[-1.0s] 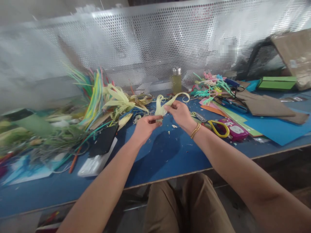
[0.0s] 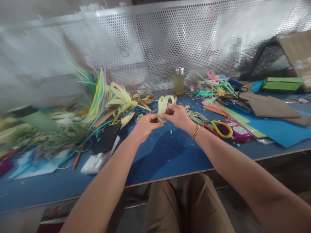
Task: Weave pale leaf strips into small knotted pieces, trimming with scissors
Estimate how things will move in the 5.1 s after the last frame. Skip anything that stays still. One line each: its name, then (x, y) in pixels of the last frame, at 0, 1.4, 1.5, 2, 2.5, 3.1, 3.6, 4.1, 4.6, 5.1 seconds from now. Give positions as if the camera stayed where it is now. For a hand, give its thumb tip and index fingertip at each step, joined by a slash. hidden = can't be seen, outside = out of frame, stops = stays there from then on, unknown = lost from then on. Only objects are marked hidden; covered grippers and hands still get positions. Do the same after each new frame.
bunch of pale yellow-green leaf strips: (162, 107) (163, 105) (164, 105) (166, 109) (162, 112) (167, 117) (158, 112) (161, 114) stops
left hand: (166, 125)/(167, 118) (164, 123)/(159, 104) (164, 123)/(157, 104) (167, 127)/(167, 116) (166, 120)/(167, 119) (167, 129)/(169, 130) (162, 120)/(164, 121) (165, 123)/(168, 121) (164, 118)/(167, 122) (166, 119)/(169, 121)
right hand: (161, 116)/(168, 117) (159, 117)/(162, 117) (159, 115)/(162, 116) (163, 111)/(166, 113) (159, 115)/(163, 117) (174, 102)/(175, 103) (162, 112)/(162, 113) (165, 109)/(169, 110) (164, 109)/(169, 107) (166, 108)/(167, 109)

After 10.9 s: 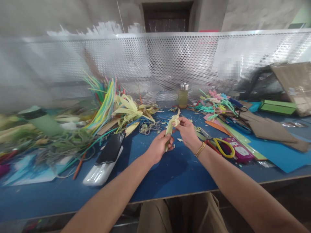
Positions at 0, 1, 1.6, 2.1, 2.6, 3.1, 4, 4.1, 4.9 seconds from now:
bunch of pale yellow-green leaf strips: (170, 129) (168, 131) (168, 136) (167, 133) (167, 134) (166, 130) (170, 131) (171, 130) (168, 127)
left hand: (172, 134)/(175, 133) (165, 129)/(169, 133) (161, 127)/(165, 127) (167, 130)/(171, 131) (171, 133)/(174, 133) (170, 136)/(170, 135) (173, 137)/(175, 137) (173, 139)/(176, 137) (170, 133)/(171, 137)
right hand: (172, 123)/(177, 123) (169, 126)/(173, 127) (170, 128)/(172, 128) (169, 125)/(173, 126) (169, 125)/(173, 127) (168, 127)/(170, 127) (170, 125)/(169, 124) (172, 123)/(170, 123) (184, 113)/(184, 112)

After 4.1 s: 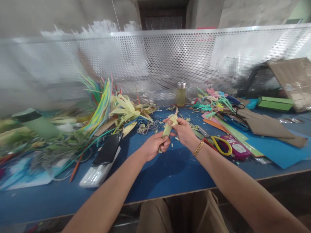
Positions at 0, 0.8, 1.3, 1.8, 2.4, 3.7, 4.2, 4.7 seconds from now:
left hand: (170, 138)/(173, 137) (167, 133)/(168, 136) (166, 131)/(168, 135) (169, 133)/(170, 135) (170, 136)/(173, 138) (173, 144)/(175, 146) stops
right hand: (168, 122)/(166, 122) (180, 111)/(181, 111) (165, 126)/(168, 127) (165, 125)/(169, 126) (166, 124)/(168, 130) (175, 119)/(175, 118) (180, 116)/(178, 115) (178, 116)/(177, 117)

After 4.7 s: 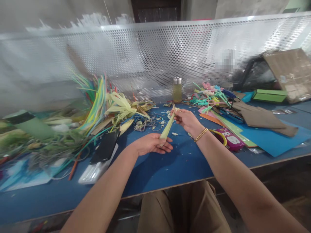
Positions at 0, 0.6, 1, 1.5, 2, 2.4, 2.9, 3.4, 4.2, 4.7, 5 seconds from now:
bunch of pale yellow-green leaf strips: (168, 127) (163, 135) (167, 133) (168, 130) (168, 131) (168, 131) (168, 131) (169, 130) (155, 123) (147, 120) (150, 120)
left hand: (169, 141)/(171, 142) (165, 127)/(169, 123) (167, 130)/(172, 130) (170, 135)/(174, 133) (170, 132)/(174, 135) (172, 141)/(178, 137) (169, 137)/(177, 135) (170, 139)/(174, 138) (159, 128)/(164, 125) (153, 123)/(155, 121) (156, 124)/(158, 122)
right hand: (174, 111)/(172, 112) (162, 118)/(161, 122) (168, 114)/(166, 118) (169, 114)/(169, 117) (170, 113)/(169, 115) (169, 113)/(169, 117) (170, 112)/(170, 116) (171, 113)/(171, 116) (158, 137)/(158, 114) (162, 123)/(164, 129) (158, 130)/(160, 132)

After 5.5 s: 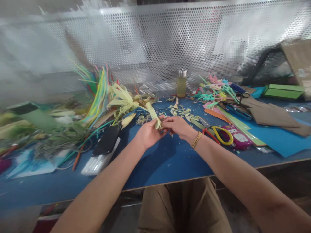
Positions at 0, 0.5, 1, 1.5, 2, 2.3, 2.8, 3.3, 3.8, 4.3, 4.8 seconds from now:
bunch of pale yellow-green leaf strips: (153, 115) (155, 114) (157, 114) (155, 114) (154, 116) (151, 123) (152, 124) (159, 133) (161, 135) (162, 134) (163, 133)
left hand: (159, 120)/(164, 116) (160, 119)/(165, 116) (161, 120)/(167, 117) (163, 120)/(165, 119) (159, 118)/(161, 118) (152, 115)/(153, 113) (151, 114)/(157, 113) (163, 121)/(164, 124) (169, 127)/(172, 129) (167, 122)/(171, 128) (168, 123)/(168, 131)
right hand: (161, 126)/(162, 126) (162, 125)/(162, 126) (163, 126)/(163, 127) (161, 121)/(161, 125) (161, 130)/(162, 131) (159, 135)/(160, 136) (159, 137)/(160, 137) (166, 120)/(163, 119) (163, 117)/(167, 122) (166, 113)/(170, 119) (165, 114)/(169, 118)

